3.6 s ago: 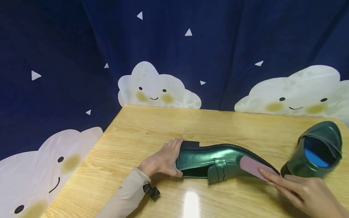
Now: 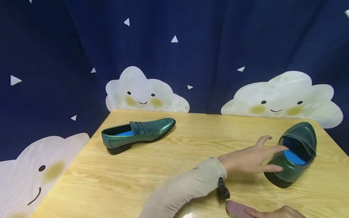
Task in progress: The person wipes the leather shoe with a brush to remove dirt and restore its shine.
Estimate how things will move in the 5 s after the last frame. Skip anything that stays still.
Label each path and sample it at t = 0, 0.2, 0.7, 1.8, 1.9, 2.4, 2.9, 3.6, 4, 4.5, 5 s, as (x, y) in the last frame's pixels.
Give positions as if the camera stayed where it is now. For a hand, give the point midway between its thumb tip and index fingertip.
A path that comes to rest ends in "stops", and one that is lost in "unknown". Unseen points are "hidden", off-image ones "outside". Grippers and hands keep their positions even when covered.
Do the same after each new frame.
green leather loafer: (294, 154) (297, 153) (288, 162) (245, 172) (245, 171) (243, 169) (243, 173) (242, 174) (241, 173) stops
pink shoe brush: (243, 211) (242, 212) (246, 212) (221, 165) (219, 166) (220, 166) (219, 170) (216, 177) (218, 175) (219, 170) (222, 164)
left hand: (280, 159) (295, 167) (258, 154) (209, 175) (209, 175) (208, 172) stops
right hand: outside outside outside (229, 173) (227, 174) (225, 174) (227, 176) (226, 182) (228, 178) stops

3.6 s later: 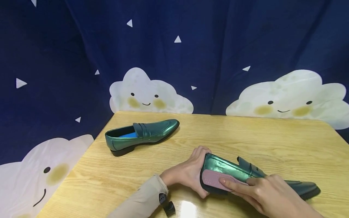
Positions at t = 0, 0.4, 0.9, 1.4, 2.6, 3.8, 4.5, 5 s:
pink shoe brush: (221, 181) (223, 179) (224, 173) (228, 167) (226, 166) (221, 180) (226, 173) (227, 174)
right hand: (232, 186) (234, 182) (233, 180) (234, 179) (233, 177) (233, 182) (236, 181) (238, 182)

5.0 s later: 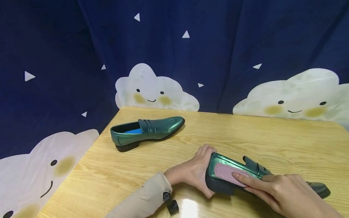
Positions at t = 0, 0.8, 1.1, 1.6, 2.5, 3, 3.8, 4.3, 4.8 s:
pink shoe brush: (234, 175) (234, 178) (235, 175) (236, 175) (234, 176) (234, 177) (238, 176) (242, 173) (238, 180)

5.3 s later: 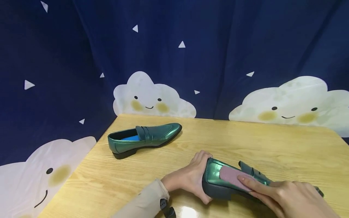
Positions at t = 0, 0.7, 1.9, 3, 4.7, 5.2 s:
pink shoe brush: (239, 179) (241, 185) (253, 177) (243, 186) (249, 185) (244, 191)
right hand: (248, 189) (253, 191) (265, 190) (254, 196) (253, 209) (252, 214)

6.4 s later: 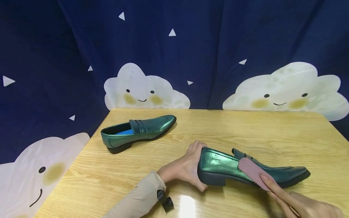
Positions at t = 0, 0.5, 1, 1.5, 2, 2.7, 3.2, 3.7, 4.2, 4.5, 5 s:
pink shoe brush: (255, 173) (260, 175) (265, 177) (276, 180) (281, 178) (273, 179) (300, 169) (266, 183) (294, 177) (313, 173) (296, 171)

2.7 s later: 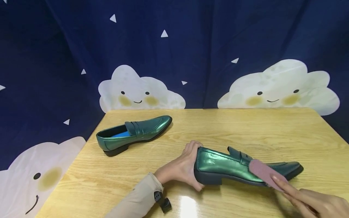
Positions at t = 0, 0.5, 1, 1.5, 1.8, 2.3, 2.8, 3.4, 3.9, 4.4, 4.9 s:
green leather loafer: (243, 168) (242, 168) (243, 167) (244, 168) (244, 169) (242, 164) (241, 163) (242, 165) (224, 158) (212, 159) (213, 164)
pink shoe brush: (267, 174) (293, 164) (260, 179) (287, 172) (304, 168) (288, 167) (268, 167) (236, 175) (255, 165) (268, 160) (261, 155)
left hand: (205, 167) (205, 166) (205, 167) (206, 167) (206, 167) (205, 163) (205, 162) (204, 164) (189, 157) (178, 157) (179, 165)
right hand: (279, 187) (306, 172) (275, 191) unknown

